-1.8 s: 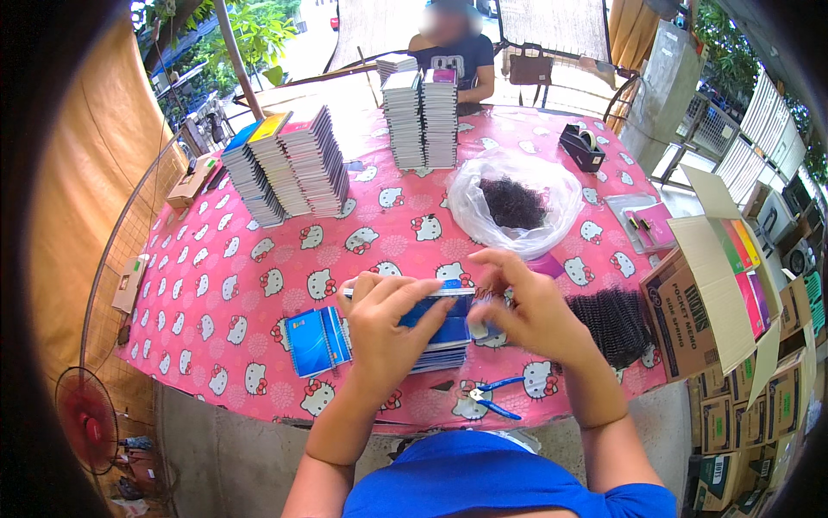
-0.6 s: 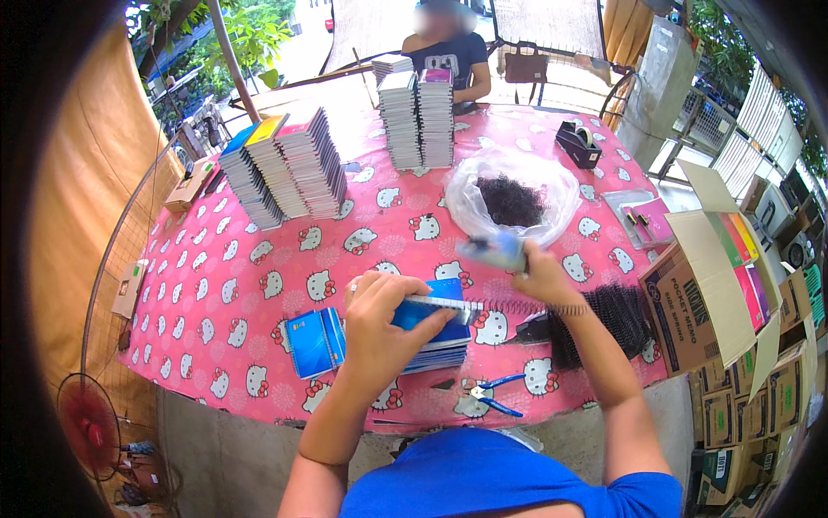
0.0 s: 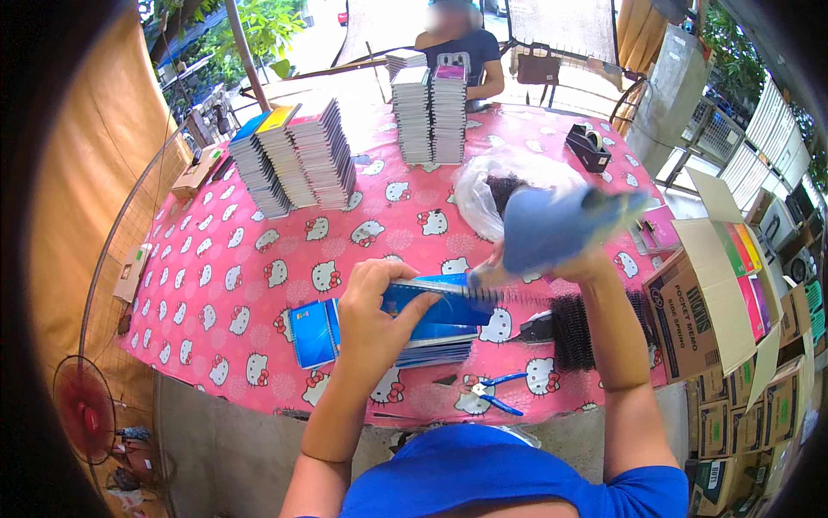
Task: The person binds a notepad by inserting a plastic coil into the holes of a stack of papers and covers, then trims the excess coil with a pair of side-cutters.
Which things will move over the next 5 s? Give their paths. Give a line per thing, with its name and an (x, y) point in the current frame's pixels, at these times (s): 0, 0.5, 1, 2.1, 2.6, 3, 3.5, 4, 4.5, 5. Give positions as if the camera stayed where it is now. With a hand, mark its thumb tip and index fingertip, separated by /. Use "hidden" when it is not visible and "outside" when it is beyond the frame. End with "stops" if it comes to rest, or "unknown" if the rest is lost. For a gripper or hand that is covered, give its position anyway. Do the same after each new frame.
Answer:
blue notepad: (440, 303) (438, 311) (442, 309) (410, 306) (312, 305) (314, 337) stops
black plastic coil: (498, 295) (471, 302) (456, 297) (440, 305) (344, 306) (334, 331) stops
blue and grey slipper: (559, 231) (489, 257) (436, 242) (510, 311) stops
blue-handled side-cutters: (493, 391) (493, 391) (493, 391) (455, 370) (482, 373) (513, 357) (518, 366) stops
green plastic stool: hidden hidden hidden hidden hidden hidden (378, 423) (378, 423) (405, 417) (384, 421)
left hand: (432, 296)/(411, 272) (426, 306)/(393, 269) (395, 306)/(381, 279) (430, 347)/(418, 341) (286, 323)/(283, 330) (290, 348)/(281, 351) outside (323, 501)/(296, 488) (359, 404)/(358, 404) (376, 449)/(381, 436)
right hand: (516, 266)/(501, 238) (488, 266)/(480, 236) (477, 248)/(467, 222) (459, 384)/(472, 347) (478, 384)/(485, 361) (511, 368)/(522, 347) (427, 407)/(421, 400) (423, 402)/(417, 389) (418, 410)/(415, 392) (424, 402)/(421, 389)

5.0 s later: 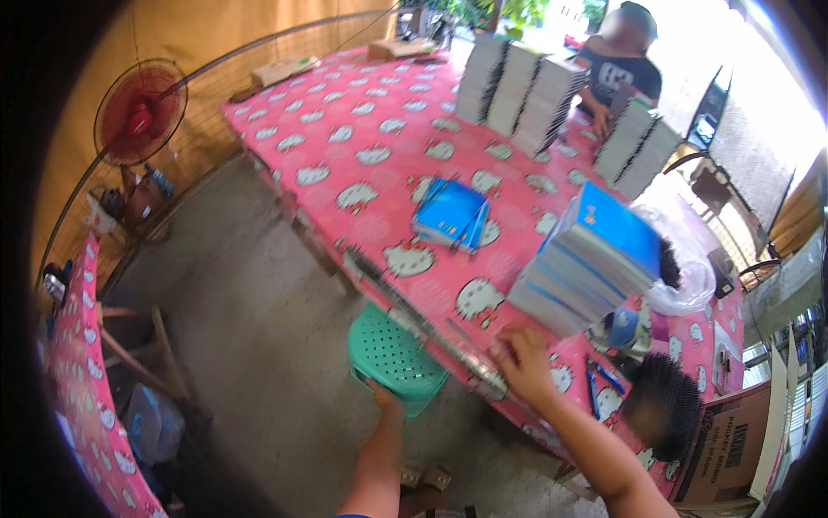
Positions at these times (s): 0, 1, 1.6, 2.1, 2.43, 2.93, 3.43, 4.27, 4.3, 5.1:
green plastic stool: (395, 356) (354, 419) (354, 419) (354, 419) (354, 419) (354, 419) (354, 419) hidden hidden hidden
left hand: (366, 373)/(379, 367) outside (374, 223)/(338, 228) (386, 234)/(348, 233) (390, 234)/(351, 232) (384, 234)/(346, 230) (386, 235)/(348, 234) (382, 252)/(349, 247) (383, 252)/(349, 246) (377, 262)/(393, 262)
right hand: (494, 350)/(501, 337) (515, 472)/(518, 458) outside outside outside outside (618, 460)/(624, 447) (570, 456)/(575, 438) (569, 456)/(576, 439) (580, 458)/(604, 442)

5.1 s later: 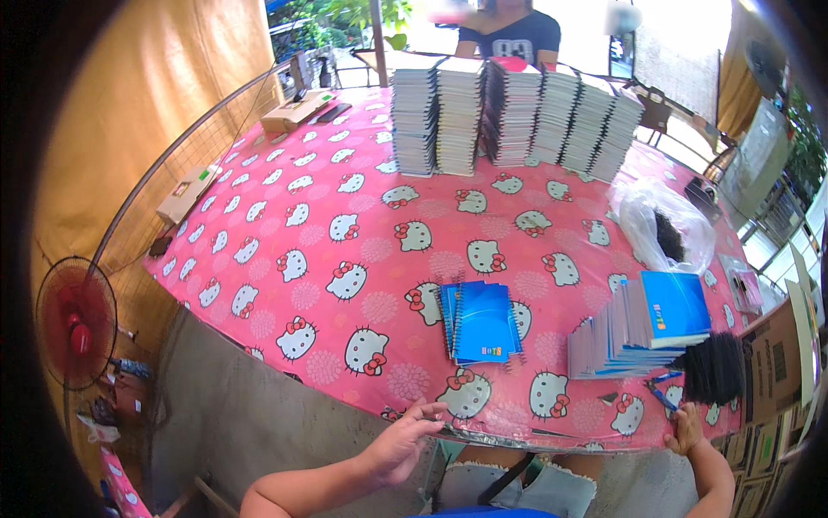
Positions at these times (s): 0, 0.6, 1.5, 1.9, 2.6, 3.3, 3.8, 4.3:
blue notepad: (483, 322) (483, 322) (483, 322) (483, 322) (440, 318) (449, 313) stops
tall stack of unbound blue notepads: (640, 326) (640, 326) (640, 326) (640, 326) (640, 326) (633, 322) (572, 327) (611, 363)
small pile of bound blue notepads: (475, 326) (475, 326) (475, 326) (475, 326) (440, 322) (463, 335) stops
left hand: (443, 425)/(452, 408) (452, 395)/(448, 369) (470, 390)/(432, 355) (480, 375)/(422, 327) (424, 349)/(381, 311) (573, 321)/(581, 326) (512, 337)/(518, 327) (612, 254)/(599, 229)
right hand: (662, 439)/(675, 417) (664, 429)/(675, 414) (663, 428)/(674, 415) (570, 446)/(583, 411) (454, 381)/(454, 354) (660, 340)/(614, 334) (594, 354)/(556, 361) (707, 339)/(716, 341)

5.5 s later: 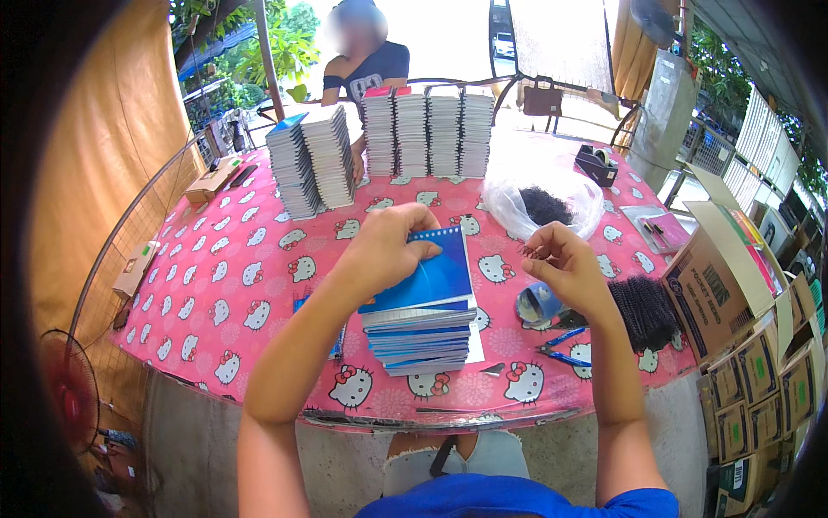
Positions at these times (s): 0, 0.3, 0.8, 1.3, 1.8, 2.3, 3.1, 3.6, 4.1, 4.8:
blue notepad: (420, 269) (428, 269) (422, 271) (418, 275) (419, 274) (425, 276) (422, 283) (430, 281) (432, 274) (443, 268)
black plastic coil: (533, 254) (513, 250) (490, 226) (477, 234) (486, 237) (491, 239) (474, 236) (512, 243) (522, 240) (528, 255)
blue and grey slipper: (541, 303) (541, 303) (541, 303) (541, 303) (541, 303) (541, 303) (541, 303) (541, 303) (541, 303) (590, 181)
left hand: (429, 245)/(431, 225) (434, 247)/(440, 223) (452, 242)/(444, 218) (448, 244)/(439, 229) (442, 245)/(433, 225) (449, 250)/(446, 229) (450, 248)/(430, 238) (452, 246)/(430, 236) (437, 255)/(419, 236) (456, 257)/(437, 232)
right hand: (525, 260)/(528, 249) (501, 264)/(495, 239) (481, 237)/(476, 213) (472, 240)/(463, 233) (473, 247)/(474, 231) (475, 249)/(475, 233) (465, 241)/(468, 228) (457, 240)/(466, 230) (563, 240)/(562, 231) (535, 222)/(521, 193)

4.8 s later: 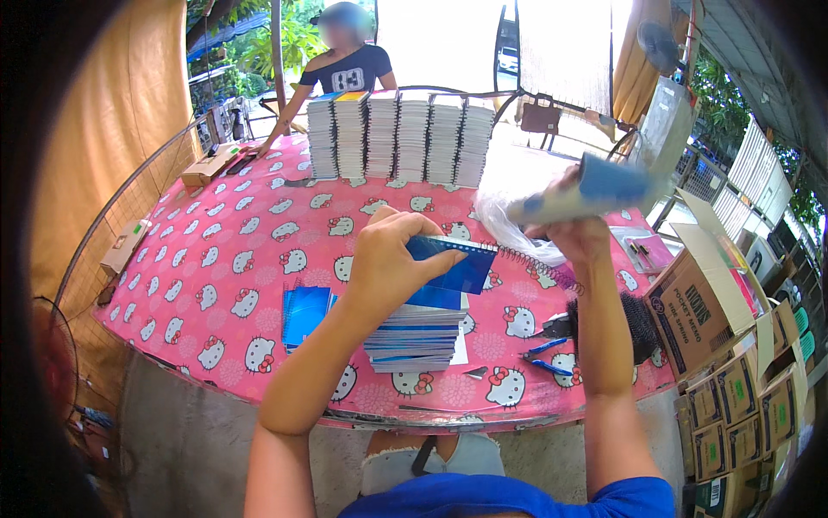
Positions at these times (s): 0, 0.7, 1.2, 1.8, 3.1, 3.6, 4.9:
blue notepad: (442, 263) (431, 264) (415, 261) (402, 282) (304, 323) stops
blue notepad: hidden hidden hidden hidden (408, 279) (409, 280) (432, 280)
black plastic coil: (520, 259) (464, 244) (444, 229) (436, 283) (326, 320) hidden (322, 314)
blue and grey slipper: (582, 194) (444, 201) (493, 298) (496, 309) stops
blue-handled side-cutters: (542, 357) (542, 357) (542, 357) (501, 372) (497, 380) stops
left hand: (452, 256)/(436, 231) (396, 248)/(386, 218) (412, 233)/(403, 217) (427, 328)/(421, 314) (322, 288)/(314, 269) (437, 261)/(428, 252) (456, 264)/(443, 234)
right hand: (527, 230)/(516, 202) (481, 227)/(460, 190) (517, 311)/(521, 286) (492, 382)/(501, 350) (607, 302)/(626, 300) (624, 293)/(625, 288) (509, 253)/(504, 232)

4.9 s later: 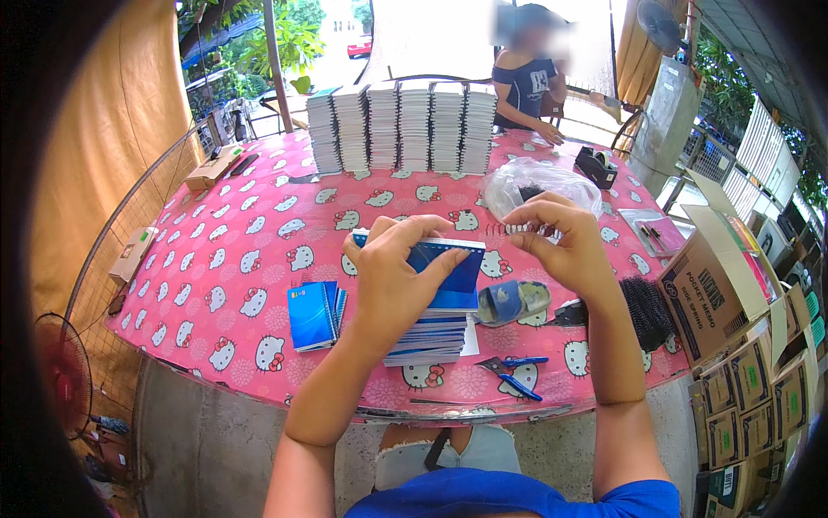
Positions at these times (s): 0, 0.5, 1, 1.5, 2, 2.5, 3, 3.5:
blue notepad: (437, 272) (438, 274) (437, 275) (448, 274) (455, 263) (443, 264) (446, 256) (453, 258)
black plastic coil: (520, 229) (504, 245) (486, 248) (523, 275) (518, 261) (491, 249) (456, 237) (466, 240)
blue and grey slipper: (512, 302) (512, 302) (512, 302) (514, 291) (566, 175) (457, 205) (460, 211) (516, 310)
left hand: (459, 256)/(445, 225) (457, 259)/(445, 221) (458, 261)/(437, 204) (449, 264)/(433, 220) (458, 263)/(435, 215) (403, 250)/(389, 222) (392, 257)/(383, 227) (408, 255)/(395, 224)
right hand: (514, 242)/(508, 220) (507, 260)/(494, 237) (474, 248)/(485, 239) (534, 304)/(532, 279) (533, 232)/(510, 202) (494, 222)/(470, 187) (487, 233)/(475, 206) (515, 225)/(510, 199)

